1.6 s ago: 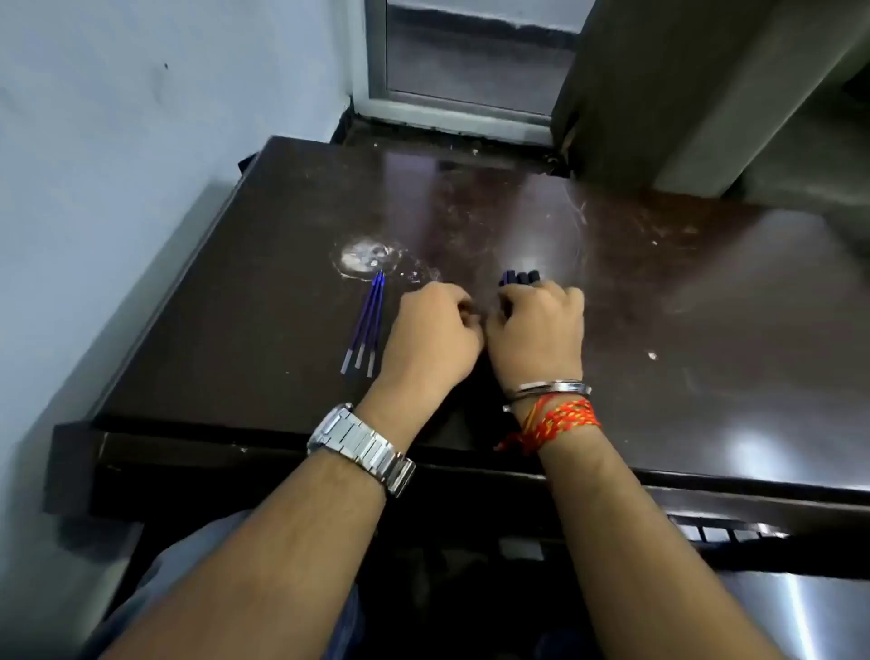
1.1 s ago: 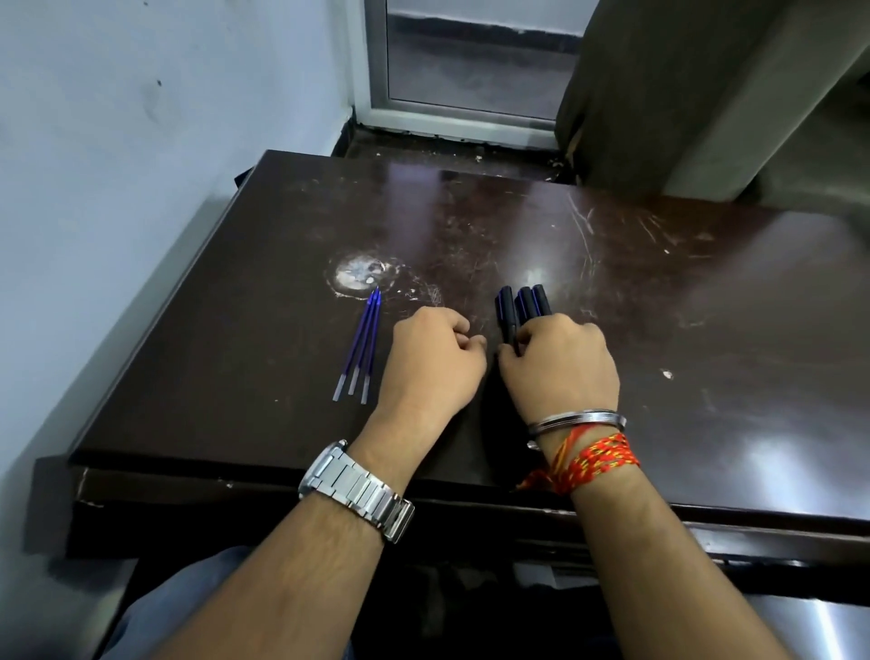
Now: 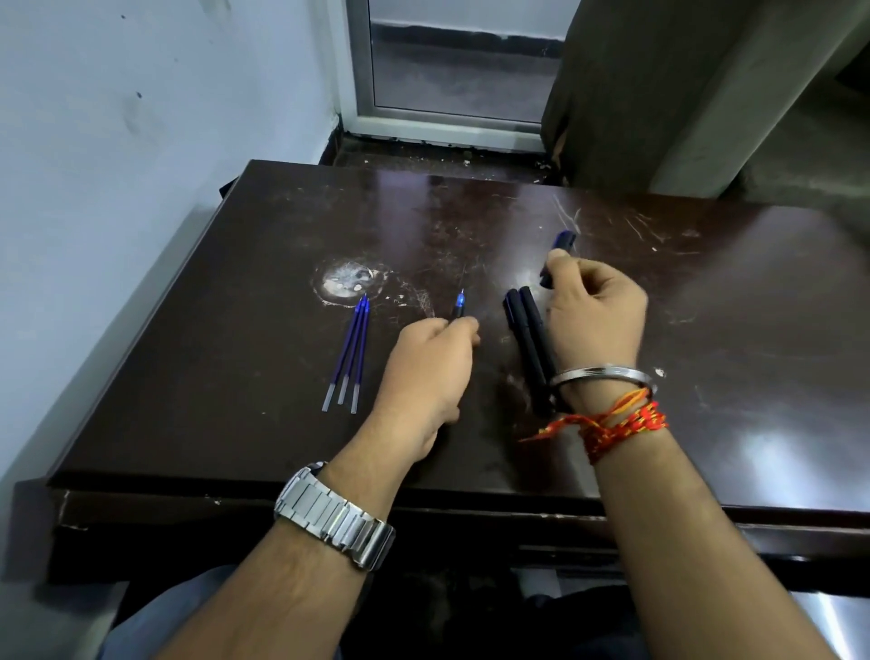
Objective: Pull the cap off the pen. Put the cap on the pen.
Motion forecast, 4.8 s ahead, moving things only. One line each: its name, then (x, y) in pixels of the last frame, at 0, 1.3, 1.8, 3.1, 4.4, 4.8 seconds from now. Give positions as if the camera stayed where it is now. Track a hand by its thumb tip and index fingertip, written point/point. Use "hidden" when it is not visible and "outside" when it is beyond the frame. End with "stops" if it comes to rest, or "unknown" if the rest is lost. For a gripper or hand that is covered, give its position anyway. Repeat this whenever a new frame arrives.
black pen barrel: (455, 317) (476, 323) (473, 320) (474, 323) (451, 346) (461, 356)
blue-tipped pen grip section: (459, 301) (492, 283) (488, 283) (493, 289) hidden hidden
blue pen refill: hidden hidden hidden hidden (523, 341) (511, 357)
left hand: (468, 321)/(475, 342) (485, 330)/(462, 290) (480, 328)/(457, 289) (477, 333)/(463, 292) (455, 347)/(470, 336) (466, 356)/(479, 345)
right hand: (555, 251)/(539, 280) (483, 286)/(466, 303) (482, 281)/(504, 262) (497, 294)/(512, 265) (522, 298)/(524, 320) (500, 324)/(514, 314)

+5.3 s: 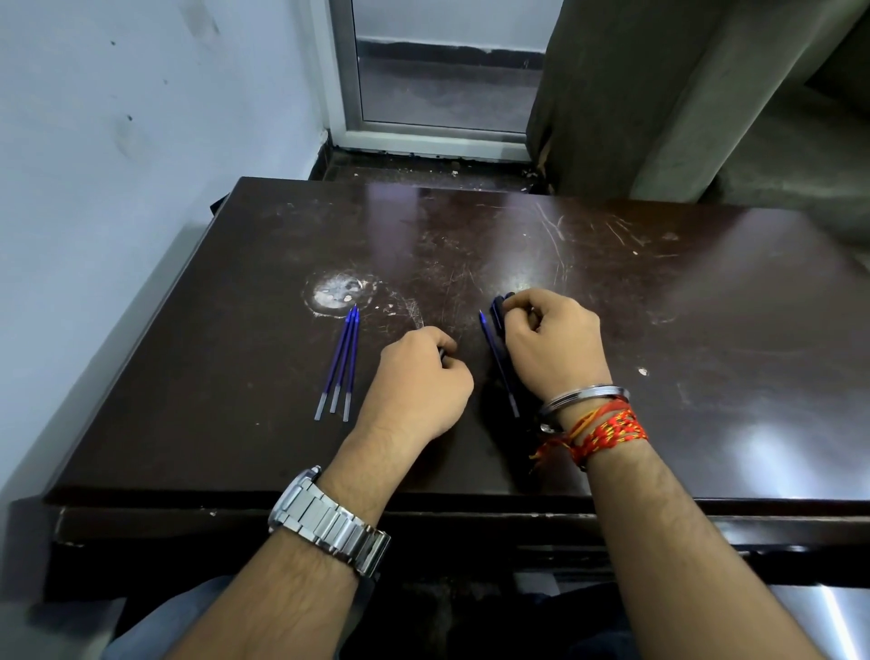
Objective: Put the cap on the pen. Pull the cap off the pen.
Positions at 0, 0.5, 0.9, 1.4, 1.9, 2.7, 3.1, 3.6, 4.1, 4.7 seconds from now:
black pen barrel: (443, 357) (435, 348) (428, 341) (419, 331) (441, 343) (417, 328) (434, 343) (445, 343) (425, 329) (431, 330)
blue-tipped pen grip section: hidden hidden hidden hidden (490, 353) (467, 348) (489, 267) (471, 270) (432, 291) (443, 296)
blue pen refill: (352, 363) (352, 363) (364, 329) (453, 305) (490, 273) (424, 303) (443, 321) (456, 319) hidden hidden
left hand: (448, 357)/(460, 342) (361, 358)/(350, 357) (367, 361)/(353, 358) (440, 333)/(439, 341) (474, 359)/(463, 361) (443, 333)/(441, 317) (459, 349)/(457, 348) (468, 356)/(461, 357) (441, 328)/(433, 319) (452, 334)/(434, 308)
right hand: (522, 306)/(499, 308) (457, 349)/(450, 350) (449, 339)/(446, 342) (442, 304)/(436, 335) (481, 264)/(470, 292) (463, 351)/(485, 353) (491, 271)/(482, 303) (466, 279)/(457, 301) (427, 307)/(420, 326) (435, 301)/(466, 290)

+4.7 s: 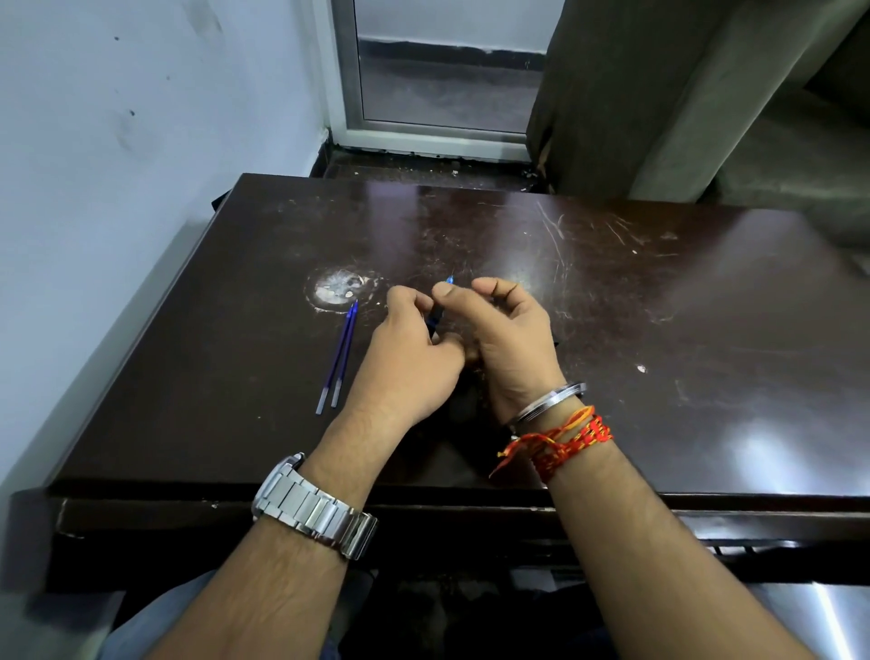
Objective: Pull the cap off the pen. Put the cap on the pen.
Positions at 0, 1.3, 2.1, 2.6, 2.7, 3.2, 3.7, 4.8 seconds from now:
black pen barrel: (432, 324) (440, 336) (435, 330) (435, 329) (436, 325) (433, 328) (431, 323) (453, 322)
black pen cap: (547, 327) (547, 327) (547, 327) (547, 327) (547, 327) (547, 327) (539, 310) (477, 275)
left hand: (453, 328)/(435, 302) (451, 327)/(435, 305) (450, 328)/(434, 308) (450, 328)/(436, 305) (452, 325)/(436, 303) (438, 324)/(433, 304) (452, 300)/(434, 308) (470, 318)/(453, 332)
right hand: (437, 295)/(467, 285) (427, 308)/(445, 311) (426, 304)/(441, 307) (427, 306)/(444, 306) (430, 306)/(433, 299) (424, 309)/(433, 311) (524, 297)/(529, 300) (468, 284)/(464, 294)

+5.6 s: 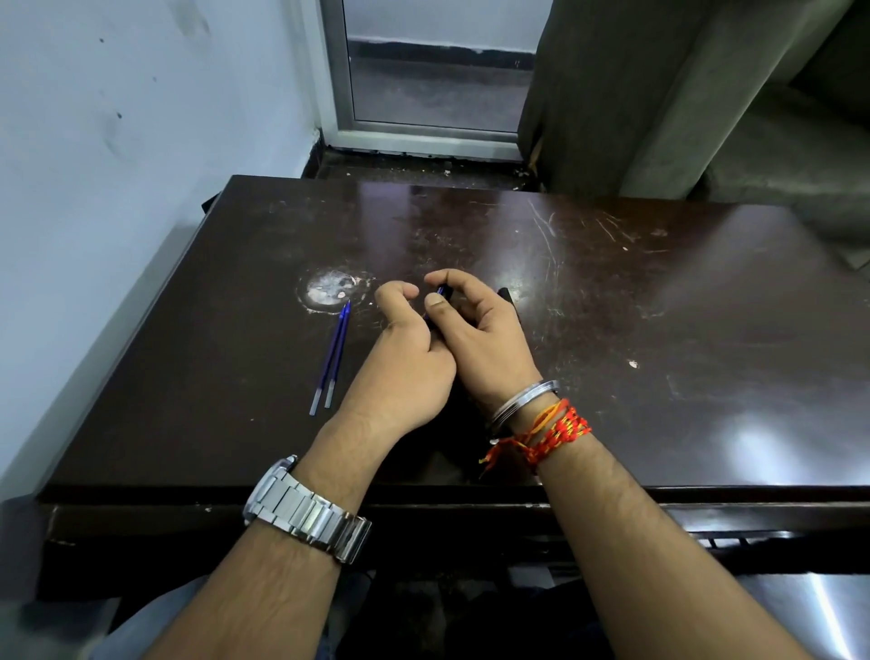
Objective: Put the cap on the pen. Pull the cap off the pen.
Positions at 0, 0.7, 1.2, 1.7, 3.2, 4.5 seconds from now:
black pen barrel: (432, 327) (316, 328) (315, 344) (314, 359) stops
black pen cap: (443, 293) (324, 306) stops
black pen barrel: hidden (528, 359) (525, 340) (521, 323) (420, 318) (457, 341)
black pen cap: (506, 295) (506, 295) (506, 295) (516, 305) (533, 288) hidden
blue-tipped pen grip section: hidden hidden hidden hidden (423, 296) (466, 289)
left hand: (435, 327)/(421, 292) (322, 329)/(311, 337) (390, 309)/(360, 296) (451, 335)/(424, 316) (433, 320)/(428, 321) (475, 331)/(444, 279)
right hand: (430, 299)/(422, 282) (423, 318)/(437, 302) (496, 326)/(495, 325) (506, 334)/(518, 334) (529, 286)/(529, 321) (454, 287)/(454, 315)

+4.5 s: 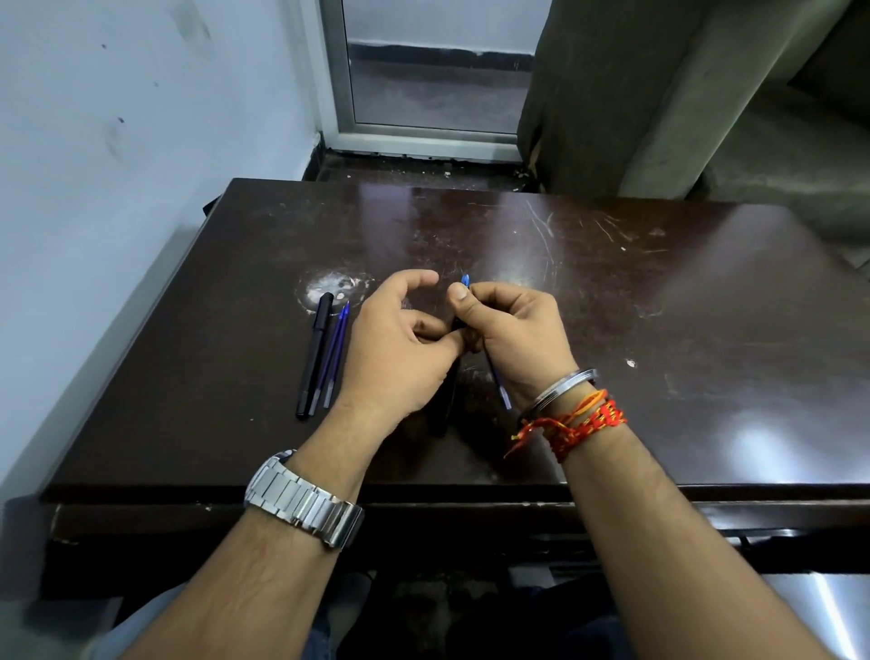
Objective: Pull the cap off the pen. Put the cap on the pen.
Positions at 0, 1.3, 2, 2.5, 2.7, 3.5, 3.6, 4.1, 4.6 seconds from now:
black pen barrel: (454, 340) (458, 303) (459, 308) (461, 298) (462, 298) (439, 328) (435, 322) (433, 332) (440, 331)
blue-tipped pen grip section: (464, 288) (472, 275) (473, 275) (474, 276) (475, 277) (523, 263) (533, 265) hidden hidden
dark pen refill: hidden hidden hidden hidden hidden (487, 291) (480, 287) (473, 276) (492, 294)
left hand: (472, 330)/(441, 279) (456, 293)/(464, 339) (455, 289)/(477, 331) (458, 291)/(484, 326) (458, 291)/(475, 334) (464, 301)/(485, 297) (458, 300)/(481, 297) (459, 301)/(456, 286) (471, 328)/(461, 353)
right hand: (451, 287)/(452, 315) (470, 281)/(472, 265) (467, 269)/(475, 268) (477, 275)/(473, 264) (477, 281)/(471, 262) (523, 259)/(547, 235) (533, 259)/(542, 239) (466, 275)/(459, 291) (493, 270)/(486, 288)

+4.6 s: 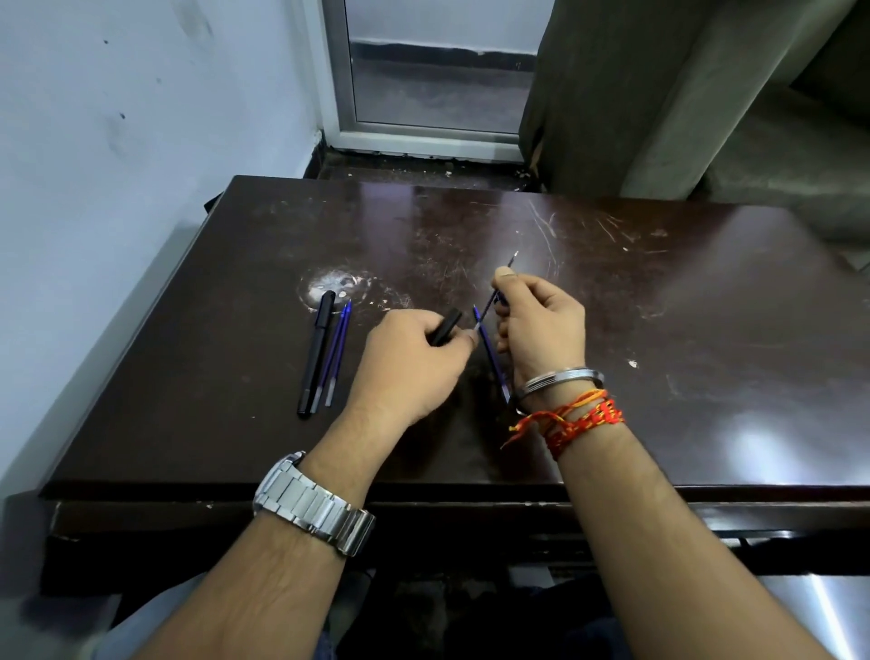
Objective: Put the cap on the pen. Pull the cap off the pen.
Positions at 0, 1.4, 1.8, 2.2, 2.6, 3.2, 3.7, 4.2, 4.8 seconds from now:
black pen barrel: (443, 329) (465, 350) (465, 350) (443, 332) (340, 309) (377, 320) (411, 308) (441, 327) (443, 322)
dark pen refill: (495, 293) (477, 322) (480, 323) (488, 358) stops
blue pen refill: (339, 354) (339, 354) (339, 354) (339, 354) (339, 354) (390, 332) (466, 279) (517, 261) (535, 253)
left hand: (473, 327)/(463, 352) (463, 371)/(481, 378) (464, 372)/(485, 376) (468, 340)/(467, 341) (348, 335)/(329, 331) (376, 338)/(366, 346) (442, 316)/(435, 327) (461, 322)/(468, 339) (465, 320)/(473, 335)
right hand: (496, 270)/(489, 287) (491, 333)/(489, 345) (494, 330)/(496, 346) (499, 294)/(491, 301) (443, 309)/(441, 311) (429, 329)/(424, 333) (451, 279)/(443, 296) (523, 244)/(511, 255) (542, 238)/(527, 248)

